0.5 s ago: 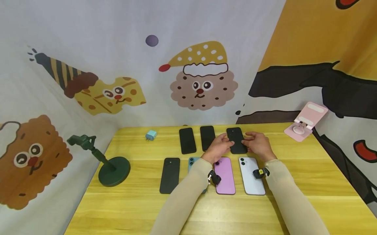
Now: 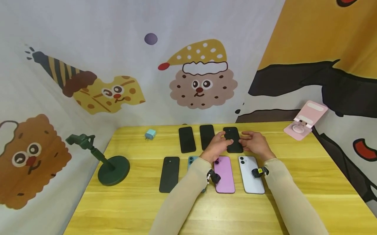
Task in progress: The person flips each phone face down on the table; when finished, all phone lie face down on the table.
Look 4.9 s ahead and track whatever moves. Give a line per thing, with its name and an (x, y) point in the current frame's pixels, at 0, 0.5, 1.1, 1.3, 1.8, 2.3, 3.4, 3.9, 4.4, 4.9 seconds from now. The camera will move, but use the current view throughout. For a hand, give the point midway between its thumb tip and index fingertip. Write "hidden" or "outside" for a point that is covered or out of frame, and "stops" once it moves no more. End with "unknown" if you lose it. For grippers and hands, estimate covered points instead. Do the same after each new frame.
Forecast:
left hand: (231, 136) (228, 135) (212, 132) (208, 133) (204, 134) (203, 133) (206, 134) (212, 136) (205, 135) (205, 135)
right hand: (243, 137) (240, 134) (223, 130) (219, 131) (215, 133) (215, 134) (210, 134) (210, 131) (215, 130) (215, 128)

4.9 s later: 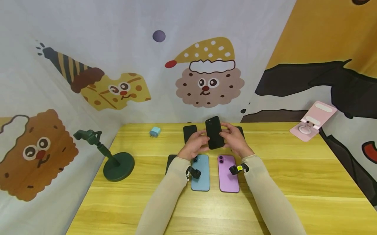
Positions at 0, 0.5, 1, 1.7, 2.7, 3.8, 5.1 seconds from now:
left hand: (210, 134) (209, 134) (209, 135) (209, 136) (201, 132) (187, 133) (183, 136)
right hand: (221, 128) (222, 131) (221, 134) (221, 137) (210, 132) (197, 133) (193, 137)

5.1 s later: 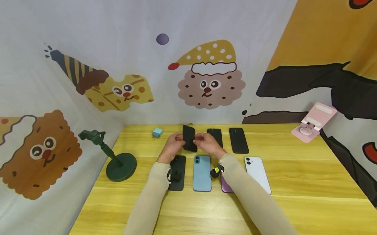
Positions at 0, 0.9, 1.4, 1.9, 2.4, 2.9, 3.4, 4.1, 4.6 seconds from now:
left hand: (184, 137) (190, 134) (196, 134) (198, 137) (188, 133) (188, 133) (185, 132) (184, 135) (183, 137)
right hand: (195, 138) (194, 135) (195, 134) (197, 134) (198, 132) (198, 131) (198, 132) (197, 137) (196, 139)

